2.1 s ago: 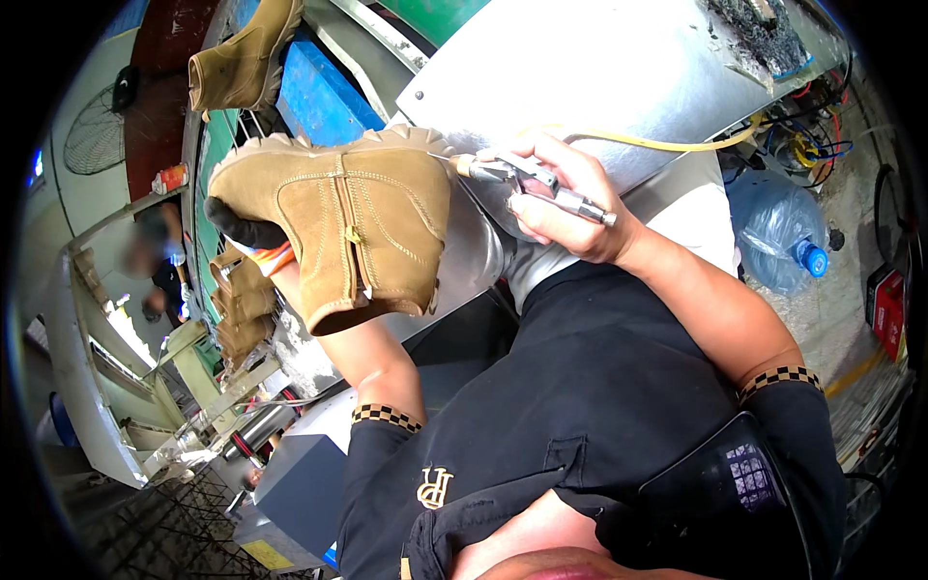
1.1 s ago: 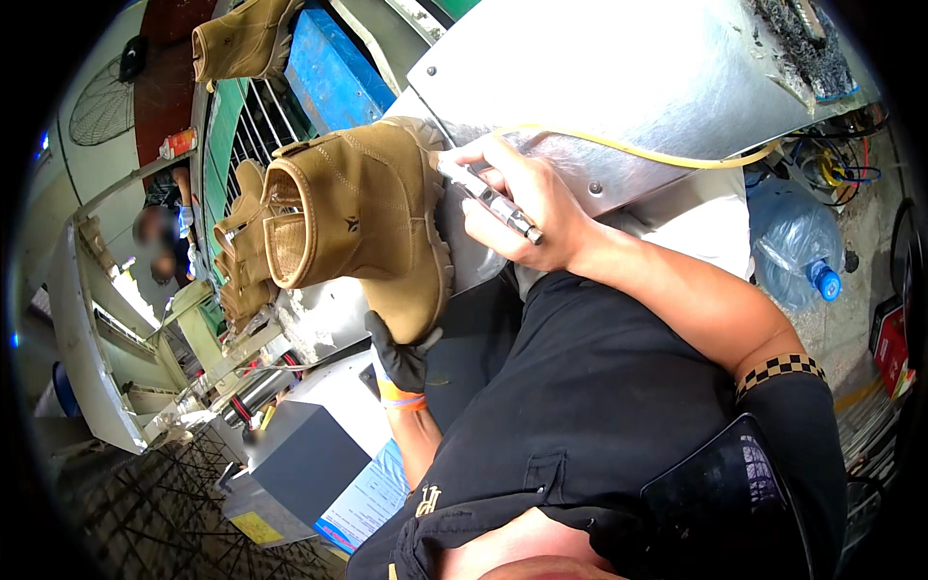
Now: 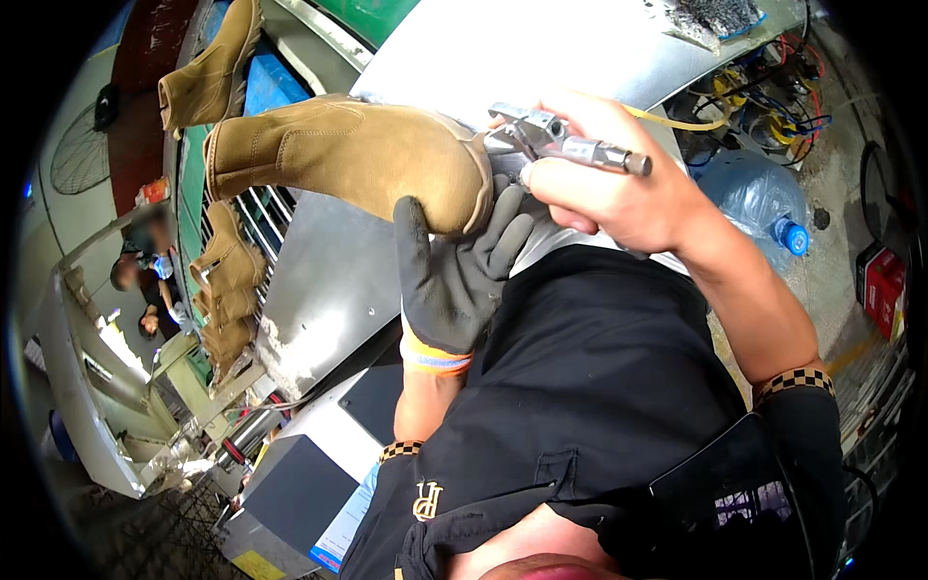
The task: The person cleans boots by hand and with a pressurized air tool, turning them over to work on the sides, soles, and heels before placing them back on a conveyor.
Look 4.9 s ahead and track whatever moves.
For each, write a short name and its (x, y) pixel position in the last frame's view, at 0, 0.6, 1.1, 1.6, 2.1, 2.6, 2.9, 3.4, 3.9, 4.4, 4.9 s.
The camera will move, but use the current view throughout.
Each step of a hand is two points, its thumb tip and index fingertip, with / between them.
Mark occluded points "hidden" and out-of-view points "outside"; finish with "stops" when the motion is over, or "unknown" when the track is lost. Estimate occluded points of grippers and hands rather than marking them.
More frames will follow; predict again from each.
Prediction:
metal air gun with yellow hose: (558, 142) (606, 93) (545, 193) (576, 5) (551, 36) outside outside outside outside outside (600, 14)
tan suede boot: (355, 157) (364, 104) (346, 97) (373, 97) (388, 135) (348, 118) outside outside hidden hidden hidden
tan suede boot: (229, 257) (229, 257) (229, 257) (229, 257) (229, 257) (229, 257) (232, 252) (234, 249) (235, 248) (300, 249) (295, 298)
left hand: (393, 205)/(480, 172) (424, 97)/(529, 77) (462, 119)/(521, 83) (236, 166)/(246, 128) (289, 221)/(279, 196) (233, 175)/(239, 146) outside outside (211, 241)/(197, 265) (340, 318)/(332, 301) (322, 233)/(265, 194)
right hand: (542, 178)/(504, 141) (572, 112)/(545, 62) (531, 211)/(527, 146) (534, 27)/outside (527, 64)/(515, 5) outside outside (566, 1)/outside outside outside (589, 27)/outside

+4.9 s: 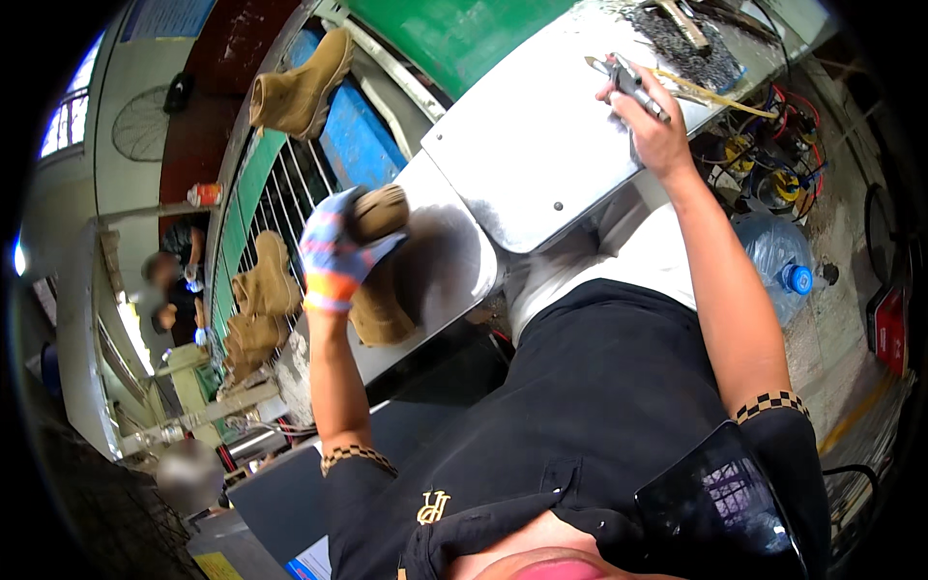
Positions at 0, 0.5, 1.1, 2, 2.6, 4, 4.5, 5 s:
metal air gun with yellow hose: (631, 84) (540, 125) (367, 114) (505, 190) (500, 189) (539, 236) (641, 176) (660, 158)
tan suede boot: (374, 261) (385, 234) (379, 210) (376, 217) (367, 243) (423, 236) (462, 176) (476, 130)
left hand: (392, 235)/(354, 186) (264, 241)/(245, 174) (253, 168)/(253, 122) (239, 190)/(281, 147) (292, 255)/(307, 230) (444, 311)/(485, 288) (491, 210)/(571, 198) (541, 138)/(591, 124)
right hand: (623, 94)/(610, 62) (530, 154)/(495, 105) (351, 142)/(315, 103) (493, 219)/(464, 185) (482, 204)/(473, 187) (531, 252)/(514, 225) (628, 210)/(605, 188) (637, 163)/(628, 124)

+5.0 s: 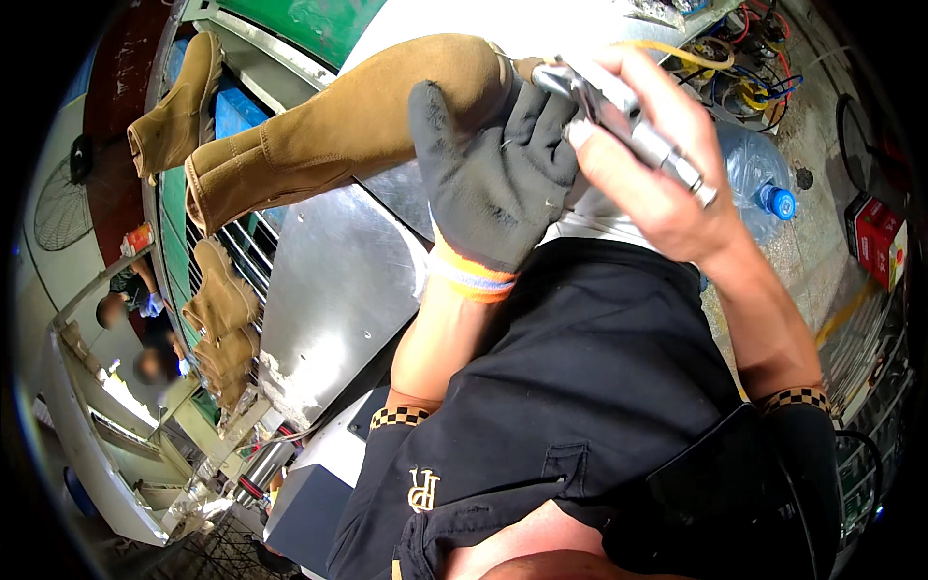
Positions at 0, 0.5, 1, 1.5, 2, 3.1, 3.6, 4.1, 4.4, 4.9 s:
metal air gun with yellow hose: (616, 119) (544, 135) outside outside outside (412, 12) (525, 52) (222, 253) (142, 247) (358, 176)
tan suede boot: (348, 128) (322, 117) (329, 98) outside hidden hidden hidden hidden hidden hidden
tan suede boot: (220, 294) (220, 294) (220, 294) (220, 294) (220, 294) (292, 302) (273, 292) (293, 240) (296, 229) (296, 214)
left hand: (440, 105)/(508, 68) (477, 115)/(502, 63) (230, 183)/(227, 128) unknown
right hand: (583, 131)/(562, 71) (538, 142)/(522, 75) outside outside outside (393, 33)/(381, 15) (495, 80)/(464, 42) (226, 323)/(126, 251) (154, 289)/(83, 249) (360, 208)/(308, 156)

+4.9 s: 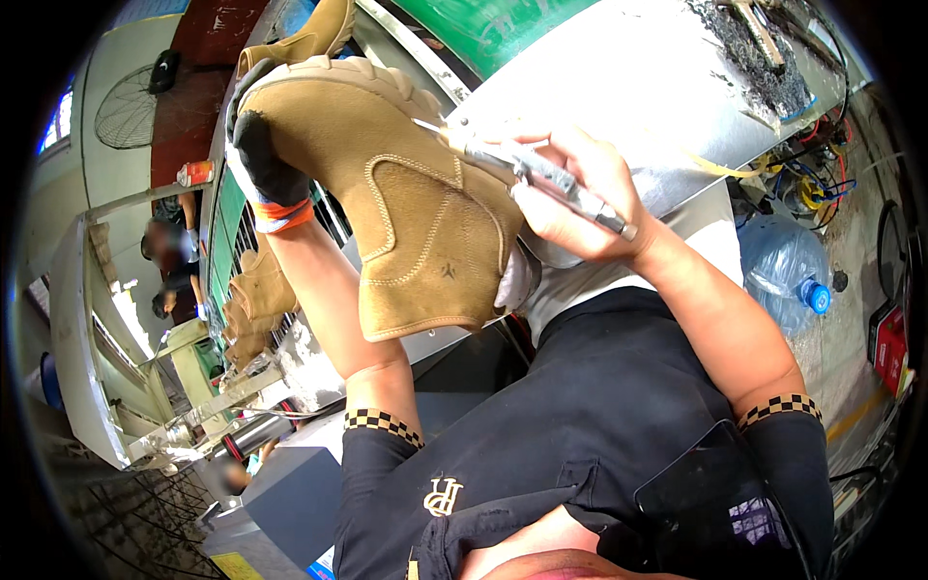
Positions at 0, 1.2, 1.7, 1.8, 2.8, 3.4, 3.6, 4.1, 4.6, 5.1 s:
metal air gun with yellow hose: (534, 174) (532, 207) (537, 226) (537, 225) (652, 226) (691, 242) (652, 282) (724, 228) (682, 63) (681, 63)
tan suede boot: (399, 196) (378, 224) (426, 239) (430, 236) (476, 218) (489, 229) (484, 230) (473, 235) (443, 273) outside
left hand: (237, 120)/(272, 68) (319, 281)/(339, 252) (430, 345)/(485, 327) (436, 341)/(493, 323) (513, 267)/(598, 265) (517, 218)/(651, 215) (519, 209)/(639, 216) (437, 358)/(453, 275) (357, 284)/(361, 263) outside
right hand: (526, 203)/(490, 139) (521, 225)/(502, 184) (525, 241)/(514, 194) (525, 239)/(514, 193) (635, 251)/(615, 226) (668, 255)/(650, 212) (647, 294)/(640, 236) (707, 240)/(693, 189) (674, 63)/(669, 33) (673, 65)/(671, 35)

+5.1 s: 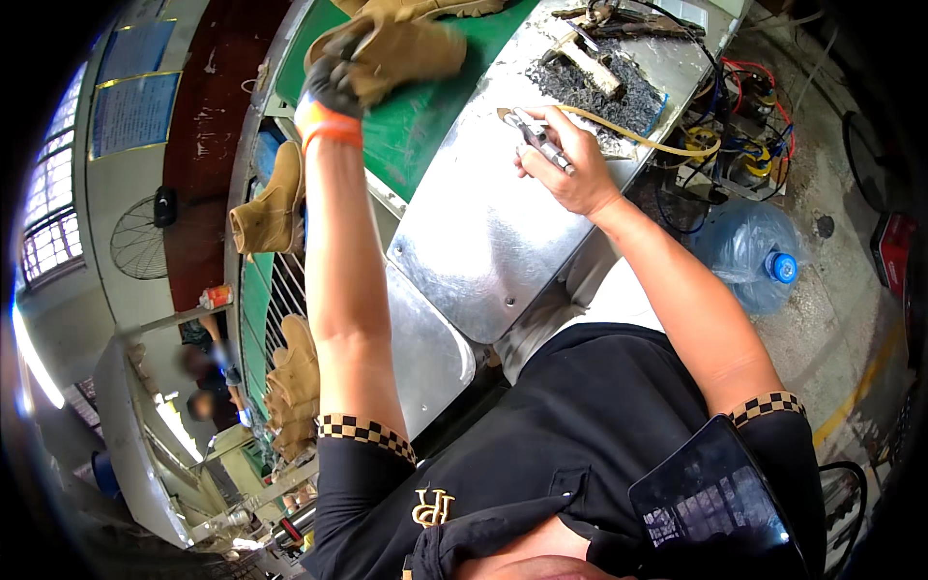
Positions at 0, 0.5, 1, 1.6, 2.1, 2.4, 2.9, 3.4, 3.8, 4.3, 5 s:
metal air gun with yellow hose: (538, 139) (564, 129) (562, 119) (554, 125) (606, 148) (506, 227) (295, 335) (387, 294) (429, 304) (456, 297) (436, 312)
tan suede boot: (296, 362) (296, 362) (307, 356) (365, 362) (348, 398) (356, 389) (315, 380) (331, 338) (338, 337) (361, 331) (371, 342)
left hand: (329, 64)/(335, 55) (263, 306)/(236, 310) (285, 346)/(277, 355) (405, 391)/(378, 374) (327, 366)/(285, 352) (276, 403)/(247, 354) (262, 330)/(244, 290) (252, 317)/(269, 268) (249, 333)/(277, 270) (271, 337)/(289, 293) (369, 407)/(384, 387)
right hand: (530, 146)/(523, 116) (550, 136)/(542, 105) (548, 127)/(540, 96) (541, 140)/(527, 110) (586, 155)/(586, 119) (496, 241)/(475, 206) (292, 352)/(258, 338) (385, 310)/(358, 281) (430, 322)/(403, 294) (449, 315)/(434, 292) (428, 325)/(418, 296)

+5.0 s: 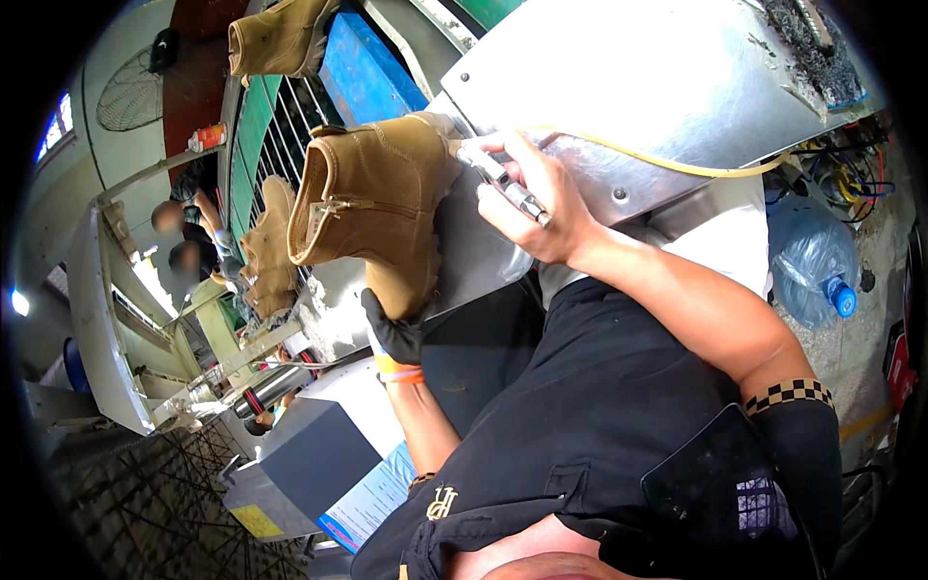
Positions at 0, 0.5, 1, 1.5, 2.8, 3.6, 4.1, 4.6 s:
metal air gun with yellow hose: (500, 178) (517, 184) (564, 211) (727, 193) (763, 31) (751, 31) (766, 31) outside
tan suede boot: (380, 203) (415, 204) (439, 203) (478, 154) (497, 78) outside hidden hidden
left hand: (362, 288)/(386, 262) (440, 308)/(482, 275) (471, 303)/(518, 260) (524, 207)/(623, 188) (233, 104)/(211, 75) outside (692, 207)/(708, 179) (676, 321)/(695, 266)
right hand: (487, 196)/(476, 150) (500, 207)/(491, 159) (554, 238)/(530, 200) (702, 229)/(672, 191) (745, 37)/(728, 0) (732, 28)/outside (747, 27)/outside (560, 24)/(551, 2)

